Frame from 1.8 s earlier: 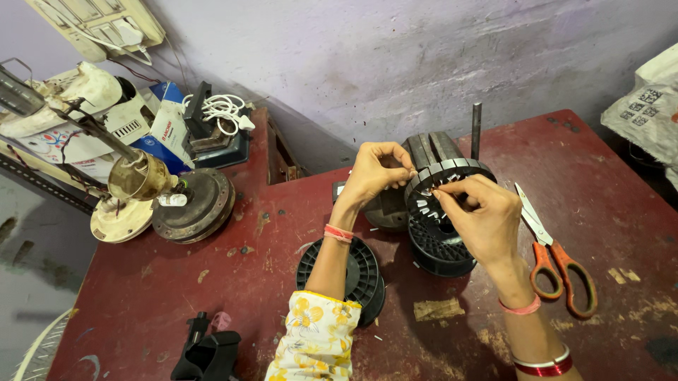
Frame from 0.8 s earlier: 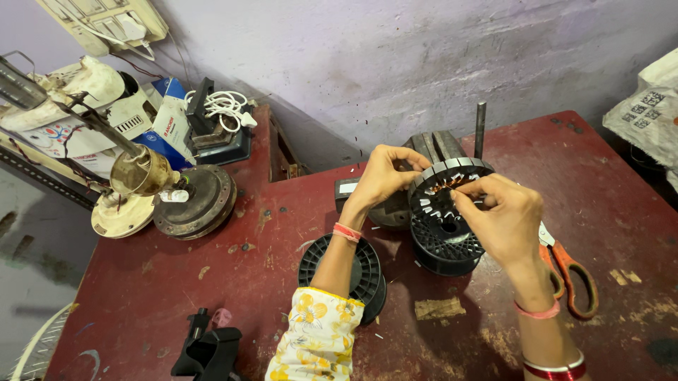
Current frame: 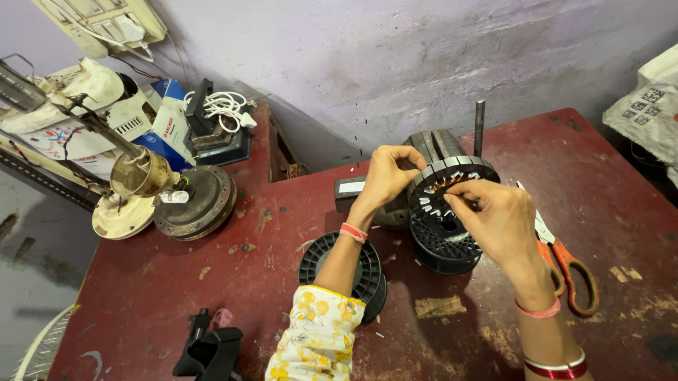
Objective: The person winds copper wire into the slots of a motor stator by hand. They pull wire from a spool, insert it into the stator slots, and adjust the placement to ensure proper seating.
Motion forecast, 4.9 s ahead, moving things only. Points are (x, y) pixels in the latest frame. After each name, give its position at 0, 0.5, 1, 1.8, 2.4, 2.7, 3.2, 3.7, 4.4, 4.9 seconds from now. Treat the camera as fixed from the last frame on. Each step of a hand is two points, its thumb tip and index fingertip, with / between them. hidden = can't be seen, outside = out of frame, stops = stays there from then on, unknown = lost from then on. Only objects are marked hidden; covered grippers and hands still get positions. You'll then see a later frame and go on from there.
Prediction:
thin copper wire: (441, 192) (453, 192) (453, 202) (447, 229) (442, 233) (446, 236) (454, 223) (440, 192) (439, 186) (443, 185)
left hand: (417, 171)/(422, 167) (417, 177)/(425, 168) (410, 174)/(425, 166) (434, 178)/(439, 160) (435, 191)/(438, 169) (439, 188)/(440, 166) (449, 234)/(471, 206) (436, 179)/(441, 188) (420, 152)/(425, 163) (425, 149)/(428, 157)
right hand: (449, 196)/(453, 187) (465, 195)/(469, 187) (463, 210)/(465, 202) (453, 238)/(453, 233) (450, 241)/(450, 236) (455, 243)/(454, 239) (465, 227)/(462, 220) (451, 204)/(441, 190) (452, 195)/(452, 186) (456, 192)/(456, 186)

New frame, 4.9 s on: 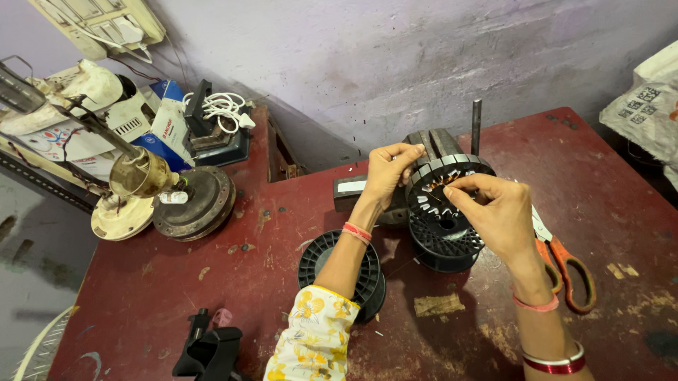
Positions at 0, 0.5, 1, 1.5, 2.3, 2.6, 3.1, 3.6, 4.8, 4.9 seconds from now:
thin copper wire: (439, 182) (442, 190) (462, 202) (469, 207) (458, 223) (459, 228) (459, 243) (461, 244) (441, 173) (439, 178)
left hand: (421, 147)/(424, 155) (428, 159)/(429, 160) (427, 163)/(429, 164) (426, 161)/(427, 163) (424, 166)/(425, 165) (422, 170)/(423, 166) (421, 172)/(423, 165) (422, 145)/(419, 146) (421, 142)/(423, 151) (419, 147)/(421, 153)
right hand: (451, 189)/(451, 183) (450, 197)/(450, 192) (489, 197)/(482, 207) (480, 205)/(479, 211) (468, 227)/(469, 236) (469, 234)/(468, 241) (471, 248)/(471, 256) (471, 253)/(470, 259) (455, 181)/(451, 187) (453, 186)/(448, 189)

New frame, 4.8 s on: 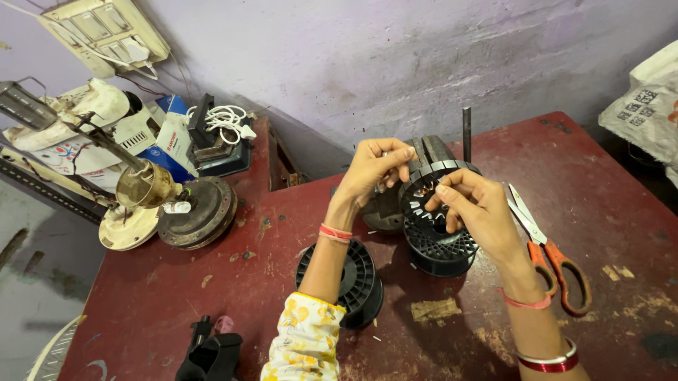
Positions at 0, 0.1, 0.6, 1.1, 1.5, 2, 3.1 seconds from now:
thin copper wire: (429, 180) (427, 185) (420, 193) (419, 195) (424, 191) (435, 189) (448, 207)
left hand: (409, 151)/(412, 159) (407, 155)/(410, 161) (397, 160)/(401, 165) (404, 164)/(406, 170) (410, 159)/(414, 161) (414, 171)/(418, 171) (410, 163)/(414, 169)
right hand: (442, 187)/(439, 193) (440, 192)/(436, 195) (433, 198)/(431, 201) (431, 201)/(429, 203) (433, 195)/(431, 199) (445, 192)/(445, 186) (459, 211)/(456, 217)

